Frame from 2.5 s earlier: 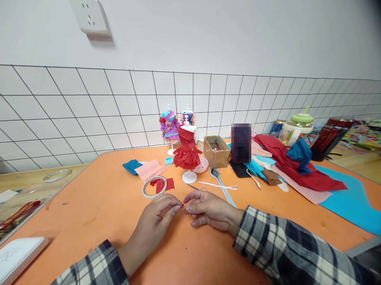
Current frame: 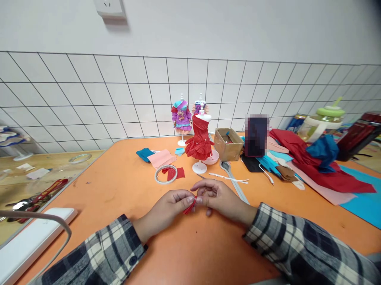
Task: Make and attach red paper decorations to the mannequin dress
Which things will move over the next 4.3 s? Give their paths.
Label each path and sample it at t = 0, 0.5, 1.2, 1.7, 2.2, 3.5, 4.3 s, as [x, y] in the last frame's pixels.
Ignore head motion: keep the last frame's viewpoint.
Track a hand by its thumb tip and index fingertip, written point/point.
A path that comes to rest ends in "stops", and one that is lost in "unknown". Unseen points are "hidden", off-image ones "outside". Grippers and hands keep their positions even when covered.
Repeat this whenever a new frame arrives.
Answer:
pleated red paper piece: [190, 207] [188, 212] [194, 204] [194, 195] [197, 195] [198, 203] [209, 183]
left hand: [196, 198]/[191, 212] [195, 200]/[193, 212] [196, 198]/[196, 205] [192, 191]/[193, 193] [195, 196]/[195, 198] [195, 195]/[193, 194] [189, 184]/[185, 176]
right hand: [194, 201]/[193, 194] [199, 203]/[192, 204] [200, 191]/[194, 187] [195, 198]/[195, 195] [200, 193]/[199, 193] [196, 194]/[196, 194] [212, 173]/[211, 175]

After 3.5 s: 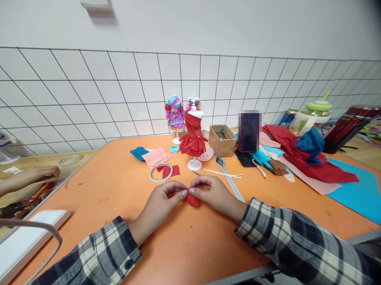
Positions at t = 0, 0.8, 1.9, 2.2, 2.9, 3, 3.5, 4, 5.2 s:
pleated red paper piece: [192, 199] [202, 179] [208, 148] [204, 148] [205, 148] [205, 148] [205, 148] [205, 148] hidden
left hand: [189, 191]/[187, 190] [183, 181]/[179, 173] [195, 163]/[196, 167] [198, 162]/[197, 167] [198, 163]/[197, 167] [198, 163]/[198, 167] [198, 164]/[199, 168] [197, 164]/[199, 168] [194, 161]/[194, 162]
right hand: [190, 190]/[190, 190] [204, 169]/[204, 171] [209, 140]/[209, 141] [207, 140]/[206, 141] [207, 140]/[212, 136] [207, 140]/[211, 134] [212, 139]/[213, 139] [211, 144]/[211, 141] [215, 153]/[209, 149]

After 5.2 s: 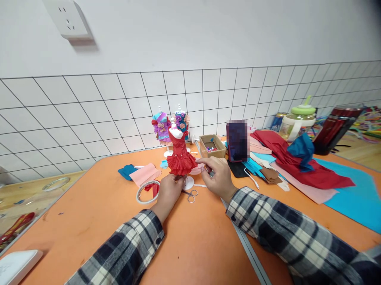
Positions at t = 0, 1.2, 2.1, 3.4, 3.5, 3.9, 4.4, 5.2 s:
short white tape strip: hidden [223, 189] [193, 212] [176, 210] [176, 209] [183, 200] [172, 206] [178, 219]
left hand: [184, 176]/[185, 178] [158, 196]/[162, 194] [179, 218]/[181, 207] [170, 205]/[171, 209] [170, 204]/[173, 208] [166, 206]/[166, 209] [174, 215]/[180, 216] [175, 221]/[181, 226]
right hand: [202, 169]/[196, 165] [225, 184]/[232, 188] [191, 215]/[190, 213] [184, 205]/[185, 206] [184, 207]/[185, 208] [188, 199]/[188, 200] [185, 212]/[179, 214] [186, 217]/[184, 218]

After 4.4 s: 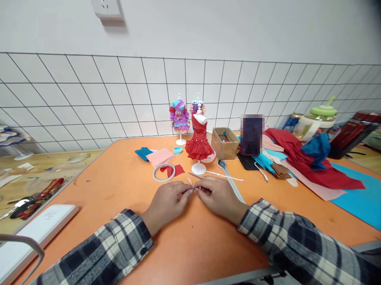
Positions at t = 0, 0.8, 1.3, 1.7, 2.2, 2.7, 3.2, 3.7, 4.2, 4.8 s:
short white tape strip: [190, 183] [195, 193] [192, 189] [194, 198] [195, 201] [193, 192] [194, 194] [198, 196] [197, 197] [193, 189]
left hand: [190, 192]/[193, 194] [190, 197]/[195, 202] [191, 191]/[191, 200] [189, 187]/[186, 196] [203, 198]/[196, 196] [198, 190]/[193, 187] [196, 186]/[193, 188] [193, 183]/[195, 190] [195, 185]/[195, 191] [193, 185]/[191, 188]
right hand: [199, 190]/[194, 191] [199, 194]/[198, 195] [195, 192]/[197, 192] [195, 193]/[196, 192] [201, 190]/[199, 190] [198, 185]/[197, 175] [200, 188]/[197, 180] [199, 190]/[197, 183] [198, 192]/[194, 194] [199, 196]/[195, 197]

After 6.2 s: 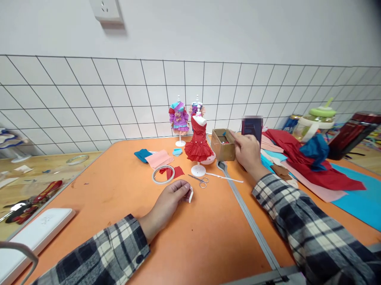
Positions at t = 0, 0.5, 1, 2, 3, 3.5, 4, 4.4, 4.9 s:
short white tape strip: [191, 195] [193, 198] [192, 199] [188, 190] [182, 188] [187, 191] [191, 187] [196, 186] [202, 179]
left hand: [192, 186]/[190, 192] [195, 188]/[193, 195] [195, 188]/[193, 197] [186, 182]/[186, 186] [182, 179]/[183, 181] [188, 181]/[188, 183] [187, 182]/[189, 182] [191, 183]/[191, 183] [182, 177]/[184, 170]
right hand: [235, 143]/[229, 133] [234, 140]/[232, 130] [223, 153]/[220, 145] [192, 201]/[192, 201] [231, 148]/[226, 145] [237, 139]/[231, 133] [190, 191]/[187, 185] [193, 189]/[192, 186] [202, 181]/[205, 182]

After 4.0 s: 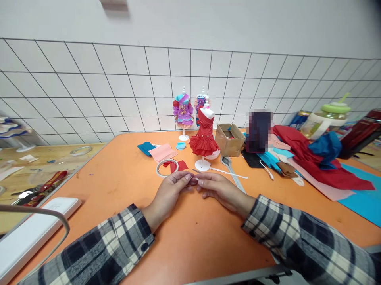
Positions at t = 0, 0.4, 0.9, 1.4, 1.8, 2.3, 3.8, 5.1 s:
short white tape strip: [195, 181] [200, 180] [206, 174] [201, 189] [197, 176] [198, 185] stops
left hand: [192, 176]/[194, 176] [196, 177]/[195, 177] [187, 170]/[189, 164] [200, 190]/[203, 192] [195, 182]/[196, 186] [195, 186]/[199, 187] [197, 188]/[199, 189] [196, 188]/[195, 193]
right hand: [195, 184]/[192, 179] [198, 183]/[197, 180] [207, 175]/[210, 176] [205, 186]/[204, 188] [207, 176]/[204, 170] [202, 184]/[198, 185] [241, 132]/[241, 132] [206, 181]/[206, 186]

